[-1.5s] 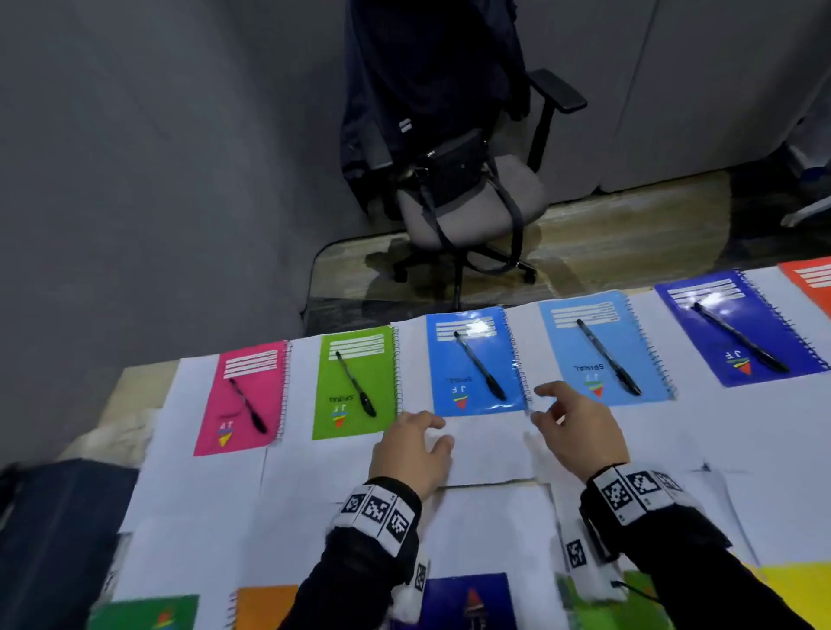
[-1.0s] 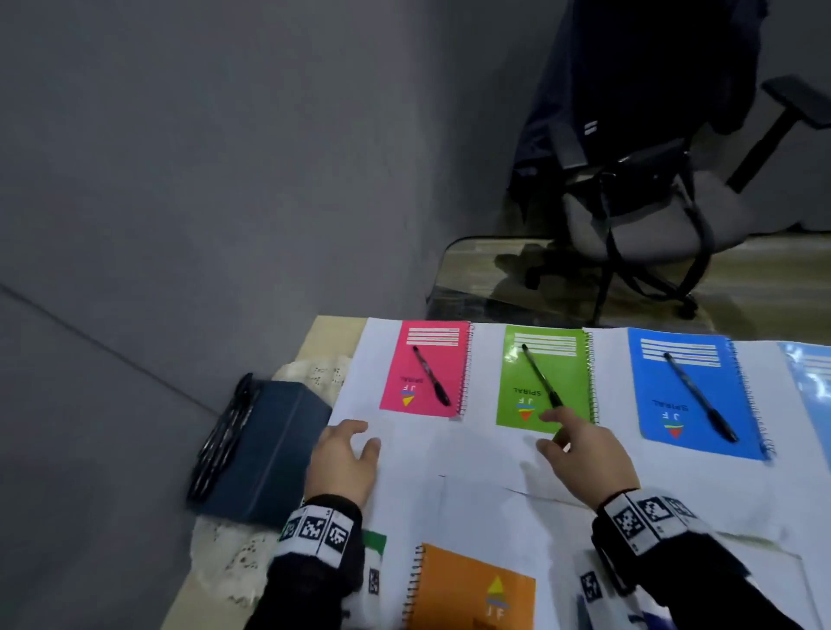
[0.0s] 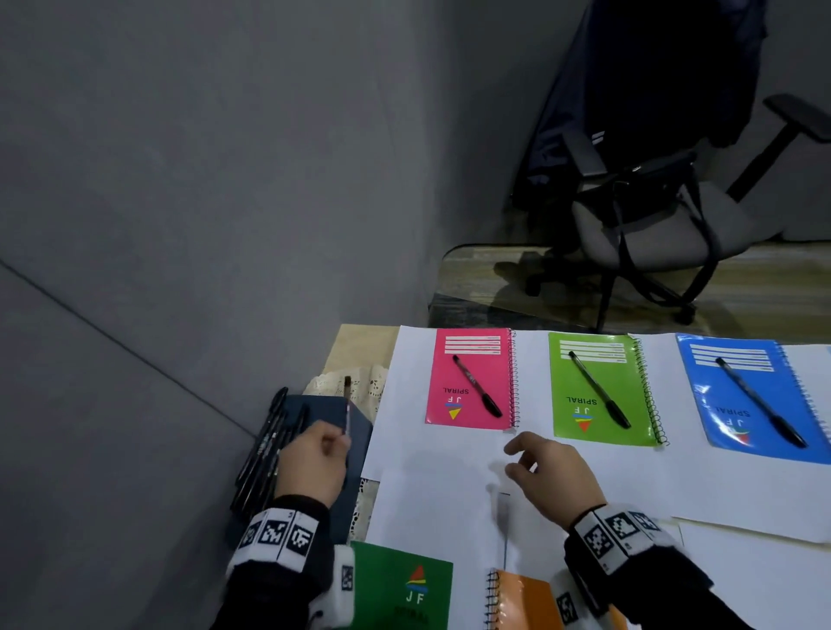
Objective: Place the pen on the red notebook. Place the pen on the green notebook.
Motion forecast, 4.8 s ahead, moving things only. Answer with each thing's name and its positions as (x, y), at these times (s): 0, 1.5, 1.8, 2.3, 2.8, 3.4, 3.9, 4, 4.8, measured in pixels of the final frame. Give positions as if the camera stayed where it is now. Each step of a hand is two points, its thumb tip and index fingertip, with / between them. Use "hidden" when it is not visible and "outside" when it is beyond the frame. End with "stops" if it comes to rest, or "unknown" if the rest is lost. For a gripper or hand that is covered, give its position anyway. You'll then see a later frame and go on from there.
black ballpoint pen: (348, 410) outside outside outside outside outside outside stops
left hand: (342, 435)/(344, 442) outside outside outside outside outside outside outside outside
right hand: (508, 464)/(505, 451) outside outside outside outside outside outside outside outside

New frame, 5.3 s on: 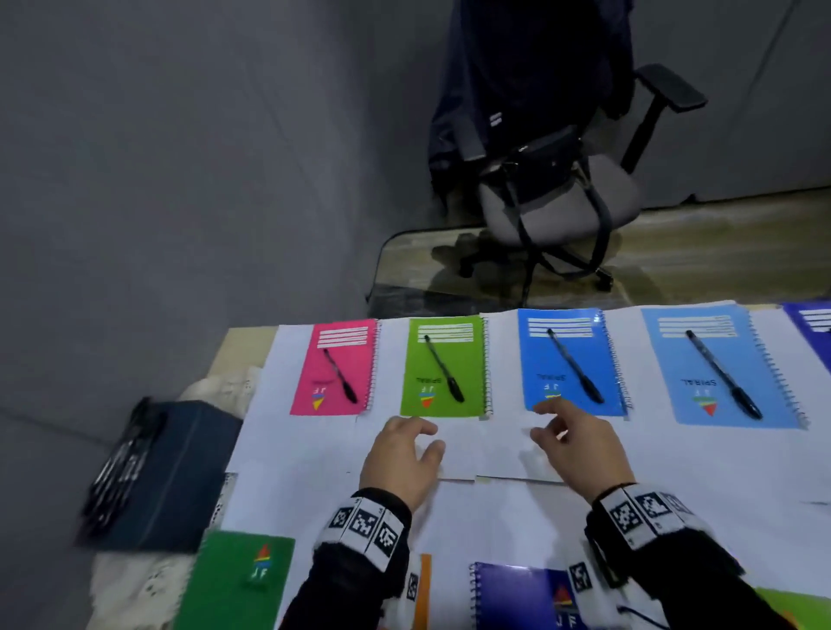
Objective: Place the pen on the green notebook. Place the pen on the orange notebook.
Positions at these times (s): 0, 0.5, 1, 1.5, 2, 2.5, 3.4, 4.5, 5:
black ballpoint pen: hidden hidden (143, 451) (179, 506) (208, 598) (215, 617) outside stops
black ballpoint pen: hidden hidden hidden hidden hidden hidden hidden (119, 503) outside
left hand: (438, 440)/(437, 429) (182, 463)/(174, 454) (140, 475)/(143, 466) (167, 532)/(170, 520) (201, 621)/(202, 609) outside/(207, 628) outside (82, 526)/(90, 512) (292, 549)/(298, 540)
right hand: (534, 429)/(534, 413) (378, 440)/(379, 428) (358, 486)/(358, 479) (349, 526)/(352, 513) (367, 588)/(357, 558) (383, 605)/(357, 567) (378, 608)/(354, 565) (377, 605)/(354, 569) (395, 614)/(380, 590)

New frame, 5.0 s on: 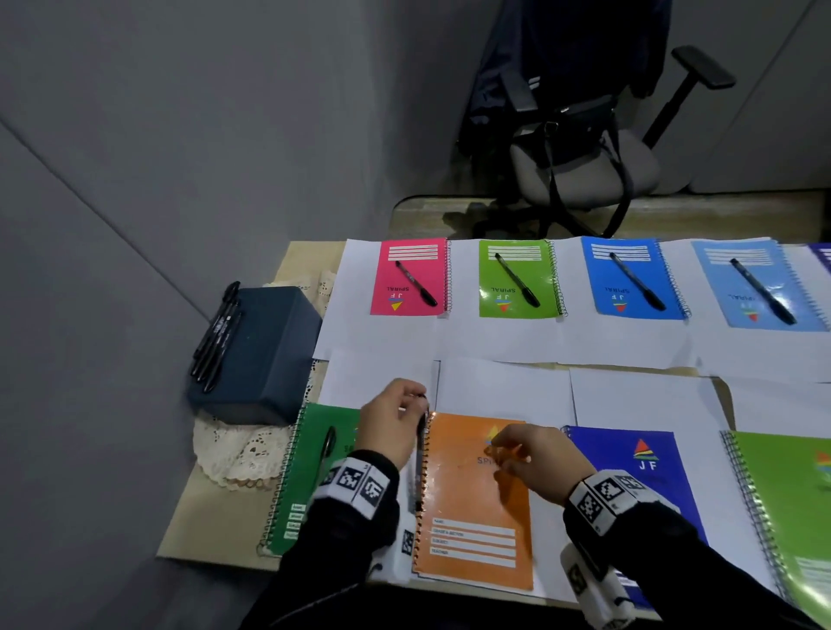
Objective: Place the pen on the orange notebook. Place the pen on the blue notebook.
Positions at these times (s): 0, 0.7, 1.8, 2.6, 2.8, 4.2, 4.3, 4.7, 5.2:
black ballpoint pen: (421, 455) (465, 493) (464, 472) stops
black ballpoint pen: hidden hidden hidden (259, 349) (307, 326) (617, 491) (617, 487) (627, 503) (624, 490)
left hand: (419, 398)/(425, 391) (467, 430)/(467, 427) (227, 380)/(220, 371) (235, 377)/(237, 372) (268, 358)/(275, 352) (575, 435)/(579, 434) (569, 437)/(573, 438) (542, 429)/(546, 429) (438, 392)/(445, 390)
right hand: (508, 457)/(490, 442) (577, 462)/(568, 428) (481, 414)/(482, 403) (472, 409)/(473, 398) (471, 402)/(470, 387) (623, 492)/(625, 489) (623, 488)/(624, 486) (630, 463)/(634, 470) (535, 408)/(538, 402)

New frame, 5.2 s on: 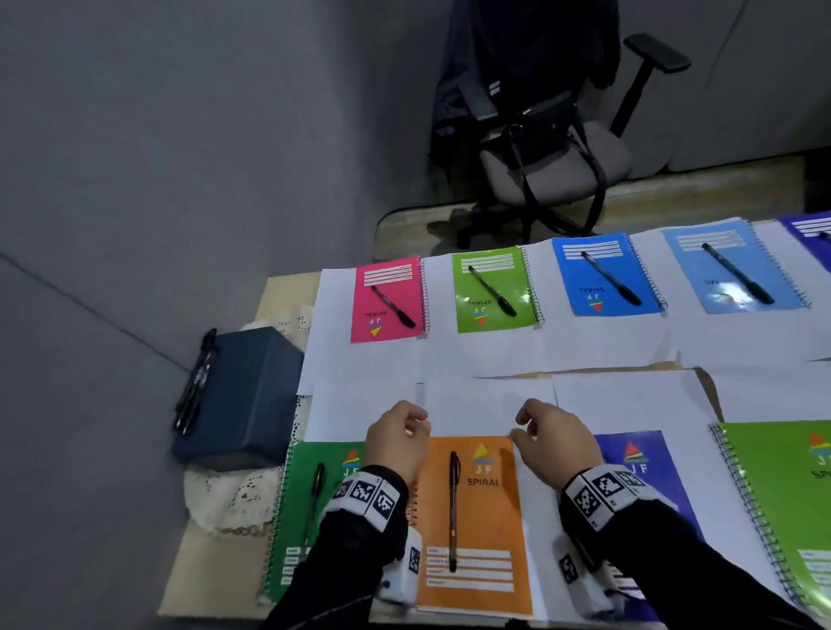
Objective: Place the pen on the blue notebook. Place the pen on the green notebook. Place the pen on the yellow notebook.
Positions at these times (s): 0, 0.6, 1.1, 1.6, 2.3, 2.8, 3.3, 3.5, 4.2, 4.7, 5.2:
black ballpoint pen: hidden hidden (241, 373) (396, 369) (569, 368) (683, 403) (808, 479) (807, 483) (812, 498) (816, 510) (816, 510)
left hand: (418, 419)/(425, 415) (195, 424)/(190, 411) (213, 406)/(218, 390) (345, 364)/(365, 354) (532, 342)/(554, 335) (652, 364)/(652, 349) (723, 430)/(716, 415) (719, 434)/(709, 419) (639, 410)/(635, 397) (465, 372)/(464, 363) (271, 368)/(261, 355)
right hand: (515, 424)/(519, 417) (422, 404)/(426, 403) (412, 402)/(414, 399) (422, 390)/(418, 364) (573, 375)/(572, 367) (687, 406)/(681, 399) (822, 494)/(811, 487) (825, 499)/(818, 493) (743, 438)/(754, 452) (570, 381)/(575, 391) (466, 363)/(473, 369)

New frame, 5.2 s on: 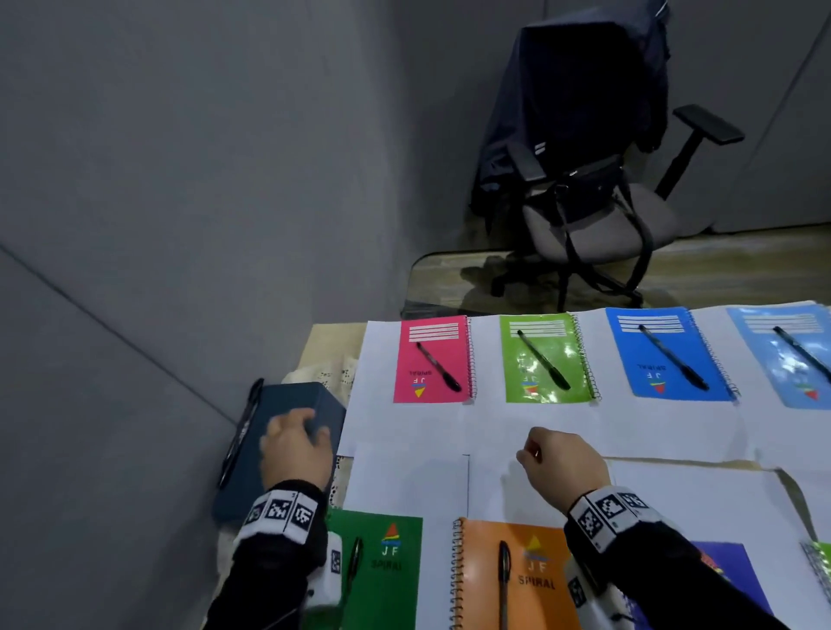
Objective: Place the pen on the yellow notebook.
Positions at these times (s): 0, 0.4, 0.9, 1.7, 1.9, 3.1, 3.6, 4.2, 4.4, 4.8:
black ballpoint pen: hidden hidden (261, 431) (484, 427) (527, 432) outside outside outside outside outside
left hand: (320, 431)/(310, 415) (246, 457)/(227, 450) (255, 456)/(255, 450) (477, 431)/(470, 418) (519, 433)/(512, 406) outside outside outside outside (816, 502)/(800, 483)
right hand: (523, 444)/(530, 451) (492, 436)/(500, 443) (488, 444)/(496, 452) (521, 446)/(492, 422) (555, 441)/(528, 430) outside outside outside outside outside

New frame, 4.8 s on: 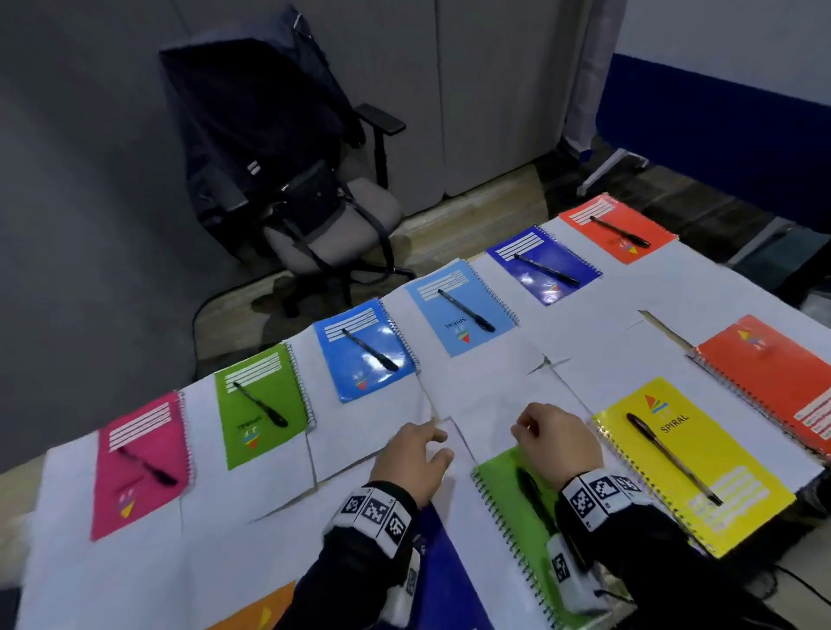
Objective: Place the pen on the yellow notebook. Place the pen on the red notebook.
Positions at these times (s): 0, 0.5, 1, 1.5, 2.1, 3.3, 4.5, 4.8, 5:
black ballpoint pen: outside outside outside outside outside (475, 437) (764, 371) (770, 364) (769, 364)
left hand: (449, 446)/(445, 431) (214, 526)/(216, 512) outside outside outside (443, 457)/(441, 451) (608, 432)/(573, 397) stops
right hand: (518, 422)/(520, 427) (318, 462)/(322, 468) (204, 515)/(208, 523) (176, 535)/(178, 543) (108, 599)/(111, 595) (500, 478)/(485, 467) (789, 409)/(771, 399) (809, 400)/(782, 392) (813, 401)/(784, 395)

